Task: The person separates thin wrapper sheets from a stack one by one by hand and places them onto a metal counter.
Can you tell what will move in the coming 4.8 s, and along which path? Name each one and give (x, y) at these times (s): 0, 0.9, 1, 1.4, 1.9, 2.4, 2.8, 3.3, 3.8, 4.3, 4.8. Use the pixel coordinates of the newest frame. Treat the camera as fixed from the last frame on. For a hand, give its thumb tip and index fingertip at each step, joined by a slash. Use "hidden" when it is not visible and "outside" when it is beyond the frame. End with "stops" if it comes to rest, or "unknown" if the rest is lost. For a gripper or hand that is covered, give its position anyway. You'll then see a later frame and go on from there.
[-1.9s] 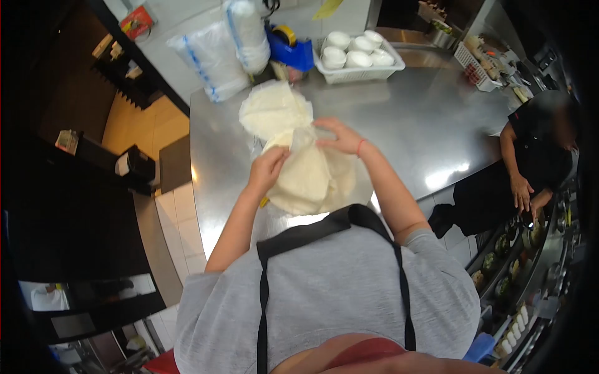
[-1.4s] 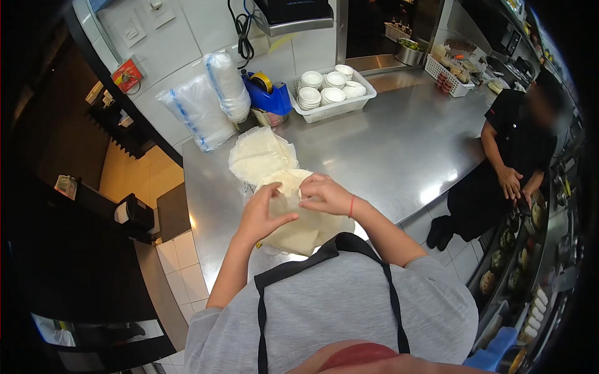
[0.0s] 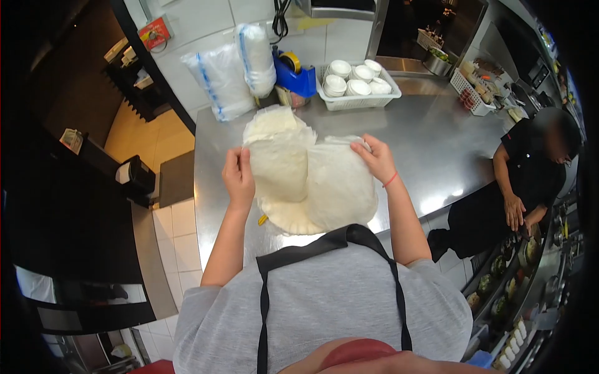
thin translucent wrapper sheet: (341, 184) (251, 104) (264, 112) (279, 131) stops
thin translucent wrapper sheet: (279, 168) (218, 212) (218, 211) (231, 211) (307, 197) (318, 189) (330, 193) (313, 211) (316, 198) (293, 177) (306, 185)
left hand: (245, 150)/(246, 155) (172, 189)/(178, 193) (175, 187)/(181, 192) (188, 179)/(194, 185) (307, 163)/(306, 170) (282, 183)/(277, 178) (308, 222)/(297, 209) (297, 196)/(300, 192) (291, 183)/(308, 175) (289, 177)/(292, 165) (291, 181)/(297, 174)
right hand: (355, 145)/(359, 150) (290, 95)/(288, 95) (296, 118)/(296, 115) (303, 135)/(305, 131) (323, 181)/(321, 162) (352, 181)/(356, 170) (354, 166)/(356, 164) (310, 212)/(314, 207) (328, 168)/(320, 157) (322, 176)/(306, 173) (315, 178)/(323, 168)

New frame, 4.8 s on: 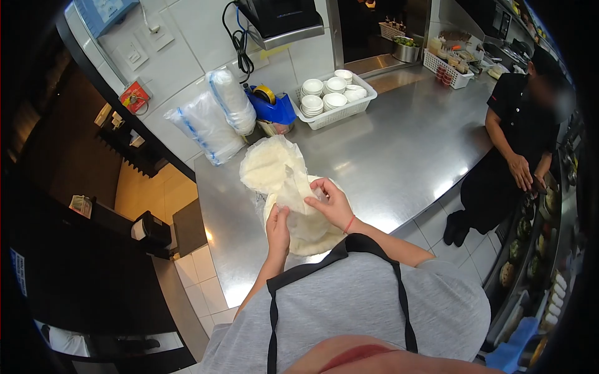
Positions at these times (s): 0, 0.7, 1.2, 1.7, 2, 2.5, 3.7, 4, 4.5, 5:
thin translucent wrapper sheet: (301, 208) (287, 203) (298, 185) (317, 189) (313, 203) (295, 214) (291, 204) (296, 207) stops
thin translucent wrapper sheet: hidden hidden hidden hidden hidden (312, 205) (327, 191) (330, 196) stops
left hand: (286, 207)/(291, 200) (293, 177)/(289, 173) (257, 181)/(252, 180) (291, 164)/(293, 163) (293, 164)/(292, 169) (293, 169)/(291, 177) (267, 177)/(269, 179) (291, 168)/(295, 168) (294, 180)/(291, 184) (294, 177)/(291, 180)
right hand: (307, 199)/(313, 188) (310, 179)/(313, 142) (304, 150)/(299, 145) (326, 162)/(321, 161) (325, 169)/(325, 157) (307, 167)/(306, 170) (326, 151)/(325, 157) (314, 171)/(315, 173) (311, 173)/(320, 179) (315, 176)/(316, 180)

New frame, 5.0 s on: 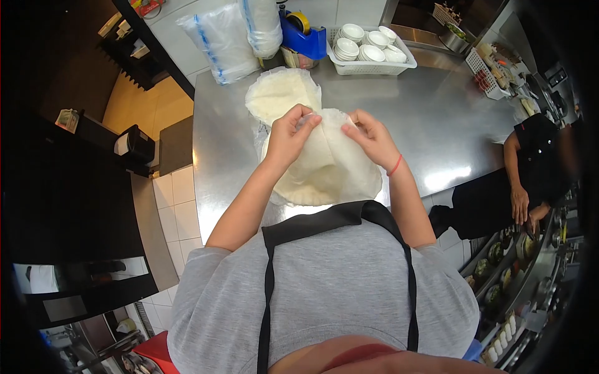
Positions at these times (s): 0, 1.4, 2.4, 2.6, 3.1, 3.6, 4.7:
thin translucent wrapper sheet: (309, 157) (285, 148) (279, 142) (284, 137) (259, 148) (263, 145) (290, 81)
thin translucent wrapper sheet: (352, 157) (353, 147) (354, 125) (348, 132) stops
left hand: (320, 118)/(313, 121) (245, 134)/(247, 139) (241, 141)/(239, 140) (260, 151)/(255, 149) (223, 128)/(218, 131) (237, 141)/(234, 138) (262, 70)/(262, 67)
right hand: (346, 125)/(343, 130) (377, 120)/(374, 125) (379, 110)/(386, 101) (339, 125)/(345, 111) unknown

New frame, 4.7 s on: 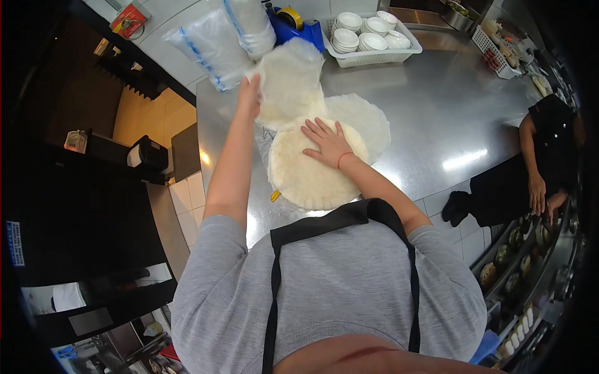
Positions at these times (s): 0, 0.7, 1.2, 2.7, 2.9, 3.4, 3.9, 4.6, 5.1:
thin translucent wrapper sheet: (288, 82) (289, 95) (285, 100) hidden hidden hidden hidden hidden hidden
thin translucent wrapper sheet: (354, 129) (354, 129) (338, 131) (281, 96) (281, 97) (284, 102) stops
thick stack of round wrappers: (317, 164) (317, 164) (317, 164) (317, 164) (317, 164) (317, 164) (313, 168) (338, 157) (335, 163)
left hand: (258, 75)/(257, 71) (265, 102)/(254, 86) (266, 124)/(258, 106) (266, 118)/(271, 112) (271, 130)/(273, 121) (327, 162)/(325, 152) (334, 150)/(335, 148) (329, 150)/(337, 143) (346, 160)/(345, 160)

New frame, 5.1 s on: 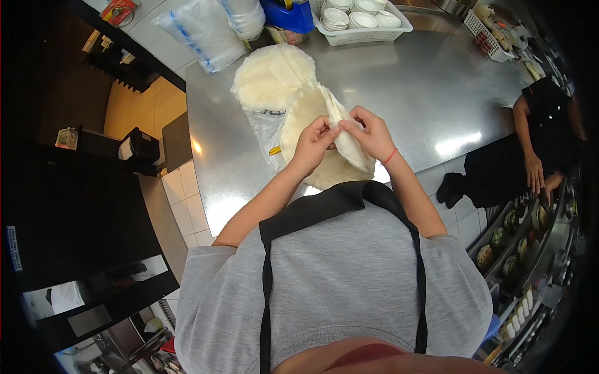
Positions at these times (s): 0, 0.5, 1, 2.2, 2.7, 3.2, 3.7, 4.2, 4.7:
thick stack of round wrappers: (328, 136) (331, 139) (344, 127) (303, 110) (308, 160) stops
thin stack of round wrappers: hidden hidden (320, 136) (194, 171) (306, 123) (313, 124) (313, 132) (305, 131) (308, 144)
left hand: (338, 128)/(337, 129) (335, 139)/(336, 140) (308, 113)/(313, 112) (132, 133)/(152, 108) (308, 108)/(302, 105) (309, 124)/(306, 121) (311, 131)/(310, 123) (301, 111)/(297, 108) (300, 124)/(308, 121)
right hand: (345, 122)/(351, 124) (353, 114)/(362, 114) (365, 100)/(367, 104) (356, 77)/(347, 85) (316, 150)/(317, 124) (326, 127)/(325, 129) (331, 114)/(331, 118) (315, 111)/(320, 116) (322, 108)/(330, 110)

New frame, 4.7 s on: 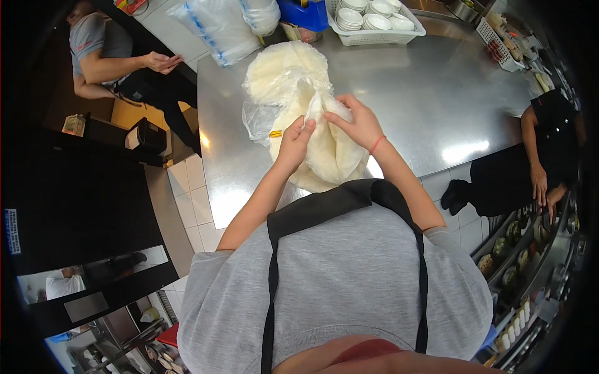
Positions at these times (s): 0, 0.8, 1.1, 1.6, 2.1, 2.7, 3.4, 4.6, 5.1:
thin stack of round wrappers: (318, 140) (298, 130) (291, 133) (257, 139) (305, 119) (297, 146) stops
thin stack of round wrappers: (344, 140) (348, 128) (353, 129) (364, 127) (377, 129) (361, 97) (315, 138) (324, 138) (327, 137)
left hand: (312, 120)/(320, 118) (270, 109)/(276, 115) (257, 114)/(263, 121) (210, 127)/(217, 128) (266, 65)/(286, 59) (272, 124)/(267, 119) (316, 132)/(306, 123) (312, 116)/(313, 118) (313, 115)/(315, 121)
right hand: (334, 106)/(342, 108) (360, 96)/(363, 100) (369, 101)/(375, 108) (396, 109)/(401, 114) (402, 116)/(411, 111) (372, 61)/(363, 56) (348, 129)/(349, 127) (336, 120)/(338, 122) (338, 105)/(342, 116)

